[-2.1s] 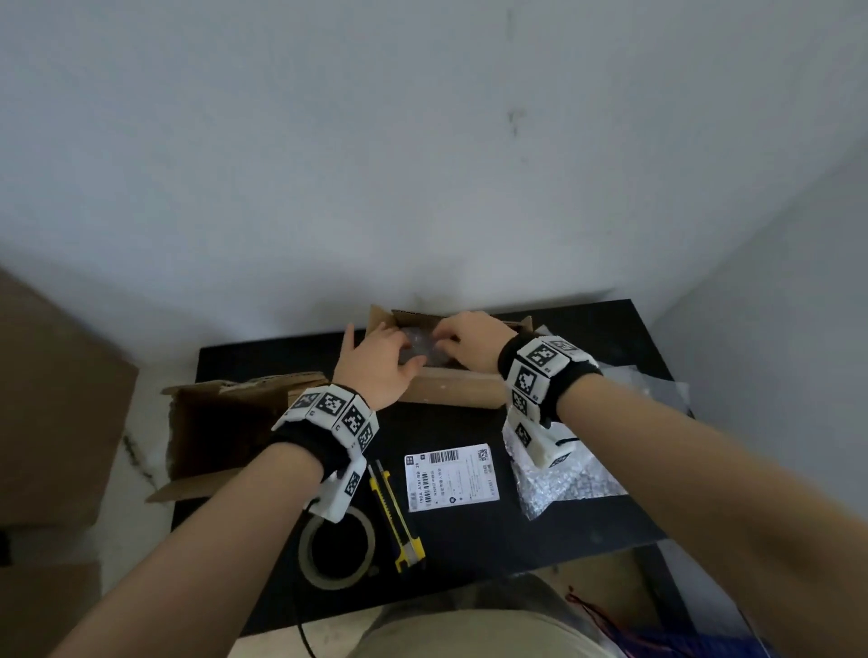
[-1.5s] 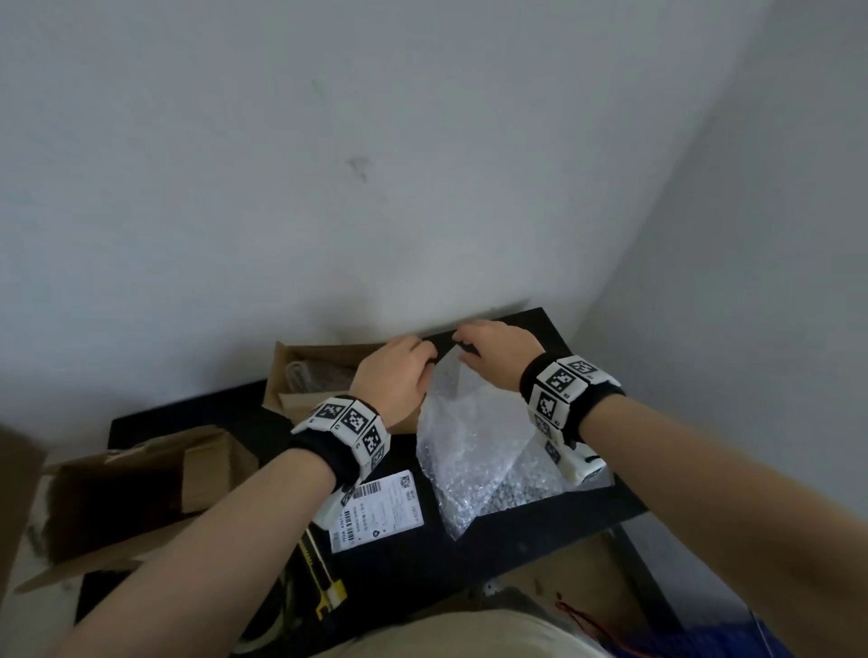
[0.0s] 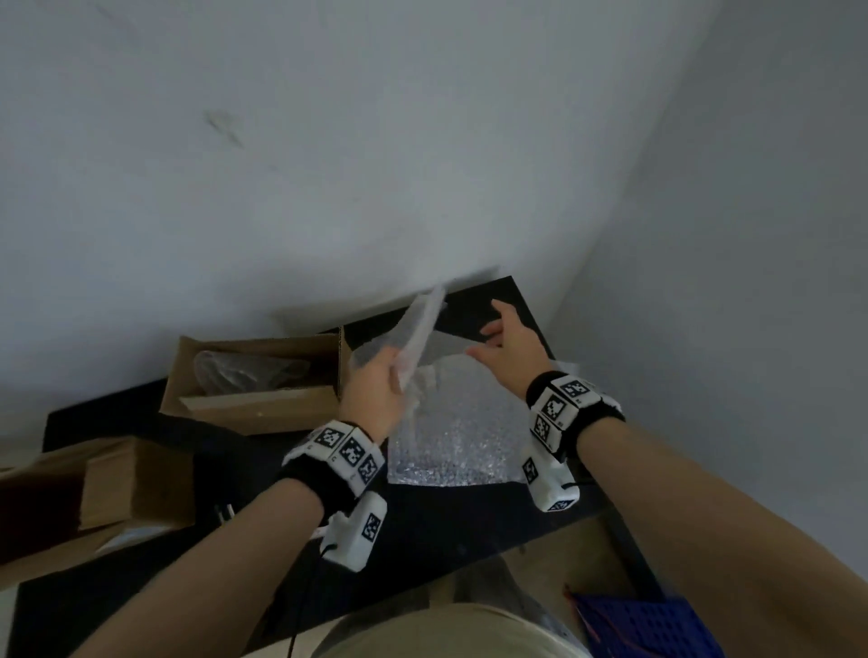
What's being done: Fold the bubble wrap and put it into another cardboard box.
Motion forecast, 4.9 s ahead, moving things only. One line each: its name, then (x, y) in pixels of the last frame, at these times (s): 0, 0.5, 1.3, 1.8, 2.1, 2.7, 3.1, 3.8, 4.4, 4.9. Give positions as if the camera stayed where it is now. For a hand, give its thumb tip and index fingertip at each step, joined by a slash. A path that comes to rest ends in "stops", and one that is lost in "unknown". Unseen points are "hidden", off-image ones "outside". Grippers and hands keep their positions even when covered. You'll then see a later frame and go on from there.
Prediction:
bubble wrap sheet: (407, 339) (365, 284) (303, 286) (288, 301) (262, 309) (211, 268) (215, 295) (249, 379) (236, 364) (263, 351)
left hand: (404, 367)/(408, 361) (340, 290)/(352, 280) (231, 287)/(240, 276) (193, 258)/(216, 273) (213, 276)/(208, 236) (183, 236)/(109, 210) (217, 316)/(238, 296) (193, 355)/(205, 353) (205, 342)/(175, 334) (201, 344)/(226, 345)
right hand: (466, 347)/(489, 303) (405, 322)/(432, 293) (395, 279)/(393, 269) (392, 253)/(386, 250) (393, 253)/(377, 250) (294, 252)/(284, 229) (286, 280)/(281, 263) (316, 320)/(298, 322) (281, 355)/(280, 326) (310, 326)/(318, 306)

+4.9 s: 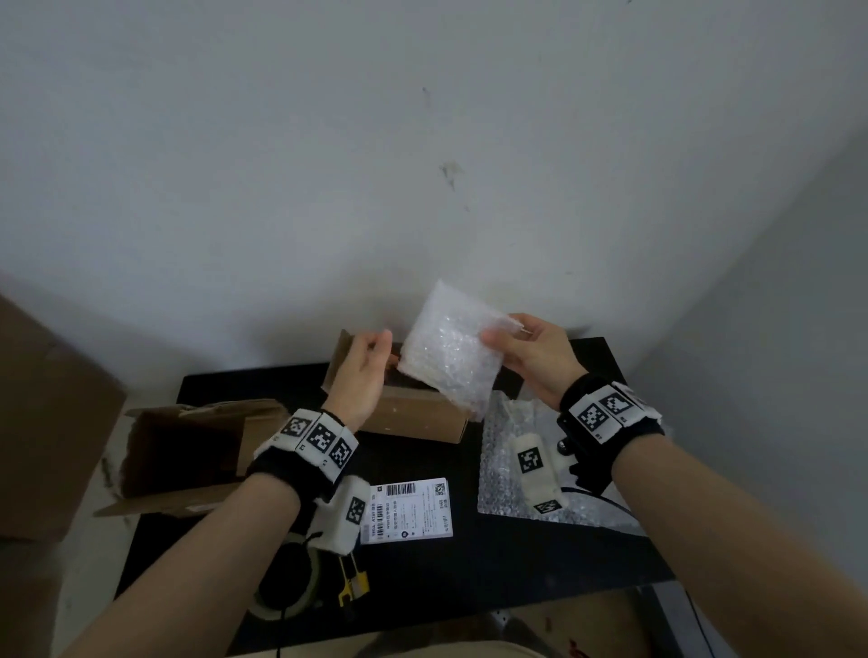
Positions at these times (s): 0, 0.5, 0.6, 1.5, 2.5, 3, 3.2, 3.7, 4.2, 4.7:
bubble wrap sheet: (454, 347) (427, 357) (419, 376) (423, 397) (426, 394) (427, 382) (427, 381) (435, 378) (448, 378) (427, 374)
small long cardboard box: (404, 400) (402, 407) (401, 413) (388, 398) (402, 384) (405, 378) (404, 377) (404, 380) (407, 386) (402, 380)
left hand: (390, 333)/(394, 340) (386, 412)/(395, 404) (387, 423)/(395, 411) (382, 456)/(389, 448) (405, 414)/(401, 409) (383, 382)/(377, 372) (385, 384)/(381, 366) (384, 393)/(380, 351) (391, 410)/(375, 349) (394, 411)/(370, 343)
right hand: (483, 336)/(485, 322) (447, 344)/(444, 323) (441, 359)/(428, 340) (441, 371)/(427, 361) (423, 404)/(425, 380) (432, 397)/(428, 363) (436, 396)/(432, 366) (449, 383)/(442, 366) (466, 372)/(456, 364) (432, 385)/(419, 360)

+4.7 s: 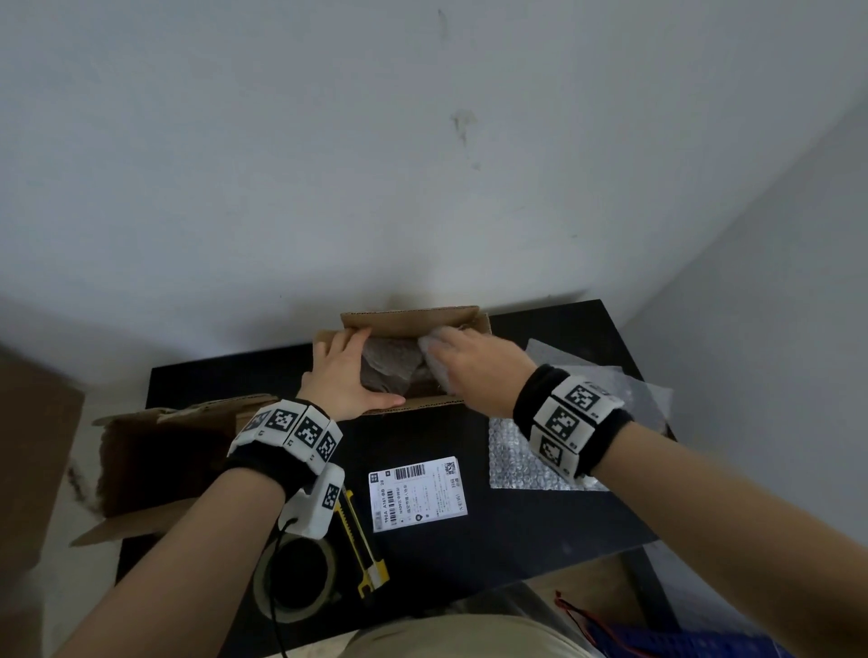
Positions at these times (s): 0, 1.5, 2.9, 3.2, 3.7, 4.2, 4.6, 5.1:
bubble wrap sheet: (437, 355) (458, 337) stops
bubble wrap sheet: (526, 450) (526, 450) (566, 409) (579, 388) (565, 314) (482, 335) (454, 282) (419, 295)
left hand: (402, 397)/(369, 323) (450, 338)/(446, 320) (575, 463)/(579, 434) (567, 405)/(564, 394) (536, 298)/(539, 316) (497, 269)/(498, 271) (424, 265)/(406, 281) (406, 305)/(420, 290)
right hand: (446, 368)/(427, 341) (502, 348)/(494, 327) (600, 434)/(592, 429) (620, 383)/(613, 379) (619, 287)/(630, 242) (496, 308)/(494, 294) (475, 247)/(477, 250) (441, 267)/(437, 276)

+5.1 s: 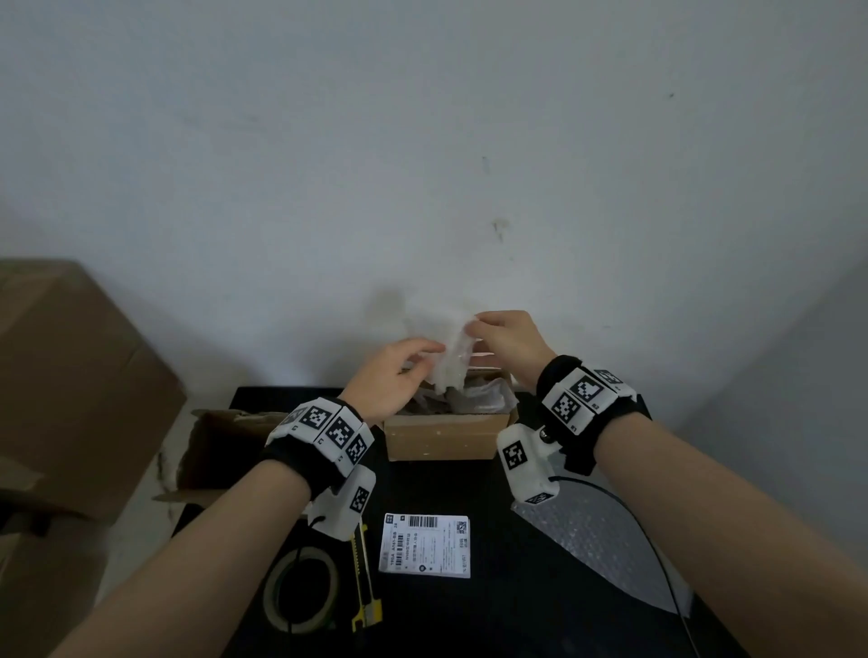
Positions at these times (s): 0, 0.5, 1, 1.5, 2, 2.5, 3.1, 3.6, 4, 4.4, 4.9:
bubble wrap sheet: (448, 350) (443, 369) (422, 384) (422, 406) (428, 399) stops
bubble wrap sheet: (604, 536) (604, 536) (604, 536) (604, 536) (604, 536) (604, 536) (611, 494) (622, 492) (642, 447) (618, 444) (480, 393)
left hand: (434, 354)/(448, 346) (397, 396)/(411, 391) (404, 425)/(395, 417) (404, 429)/(389, 388) (405, 403)/(409, 392) (557, 426)/(561, 413) (595, 535)/(596, 517) (595, 520)/(603, 498) (604, 463)/(614, 446) (553, 374)/(603, 387) (459, 349)/(473, 359)
right hand: (467, 329)/(463, 335) (470, 354)/(463, 344) (437, 436)/(426, 428) (417, 433)/(411, 428) (450, 397)/(445, 380) (575, 430)/(575, 410) (631, 541)/(622, 506) (635, 531)/(632, 529) (647, 472)/(650, 472) (601, 421)/(614, 371) (529, 358)/(537, 353)

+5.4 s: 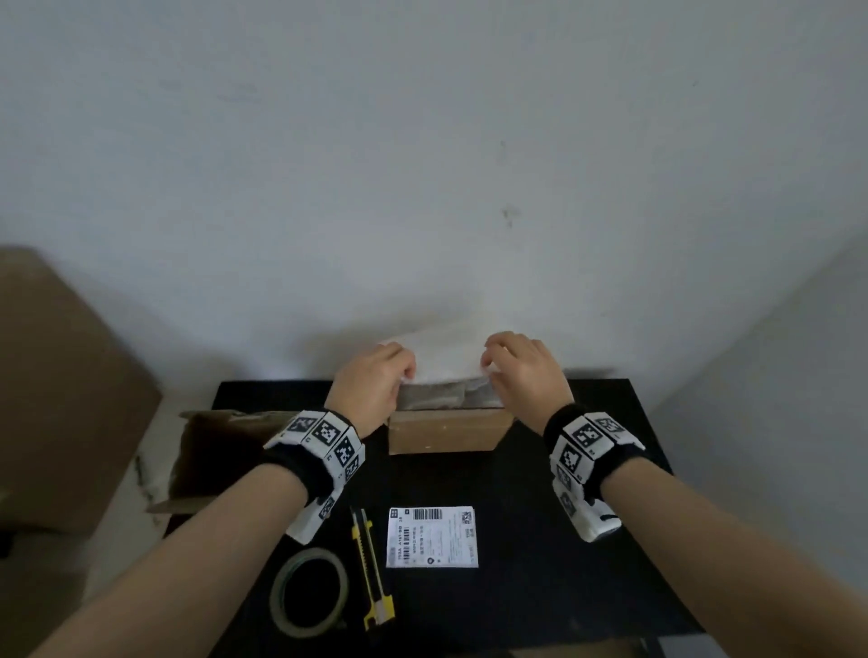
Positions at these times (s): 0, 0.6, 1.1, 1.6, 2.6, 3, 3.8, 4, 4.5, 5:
bubble wrap sheet: (445, 355) (450, 367) (448, 361) (445, 355) (461, 374) (457, 390) (457, 391) (458, 392) (461, 405) (471, 386)
small long cardboard box: (448, 414) (448, 414) (448, 414) (448, 414) (448, 414) (448, 414) (448, 414) (448, 414) (454, 416) (461, 396)
left hand: (391, 382)/(407, 382) (450, 397)/(442, 391) (438, 411)/(436, 385) (425, 436)/(427, 398) (417, 386)/(416, 335) (396, 410)/(414, 397) (447, 415)/(442, 411) (447, 418)/(442, 418) (441, 451)/(442, 427) (451, 422)/(438, 377)
right hand: (502, 383)/(489, 371) (476, 393)/(467, 389) (484, 390)/(466, 372) (479, 369)/(479, 368) (491, 373)/(483, 344) (502, 421)/(488, 414) (479, 427)/(484, 428) (483, 425)/(480, 422) (484, 450)/(481, 408) (499, 420)/(491, 373)

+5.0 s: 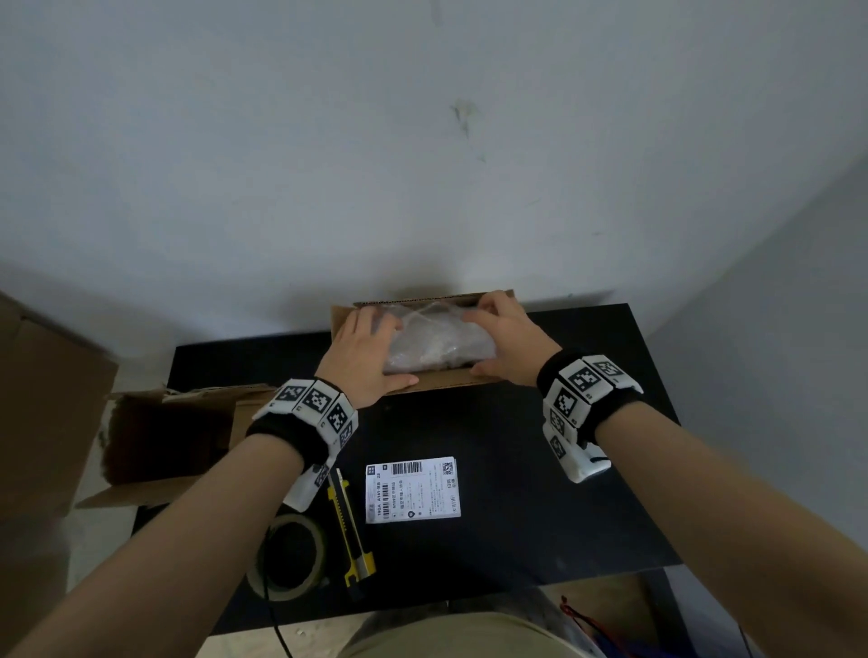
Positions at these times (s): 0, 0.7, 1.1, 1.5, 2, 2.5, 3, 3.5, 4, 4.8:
bubble wrap sheet: (431, 339) (417, 317) (417, 319) (417, 316) (419, 314) (418, 315) (419, 313) (416, 315) (430, 347) (430, 347)
left hand: (417, 378)/(401, 326) (416, 357)/(394, 337) (392, 358)/(383, 350) (396, 350)/(388, 351) (397, 346)/(404, 323) (416, 369)/(402, 327) (415, 378)/(408, 340) (424, 389)/(400, 360) (405, 374)/(407, 373) (409, 386)/(360, 326)
right hand: (471, 371)/(462, 317) (452, 334)/(460, 317) (467, 336)/(457, 331) (466, 331)/(456, 304) (449, 335)/(444, 313) (446, 354)/(444, 309) (449, 352)/(434, 323) (443, 353)/(432, 325) (455, 370)/(455, 326) (488, 327)/(478, 314)

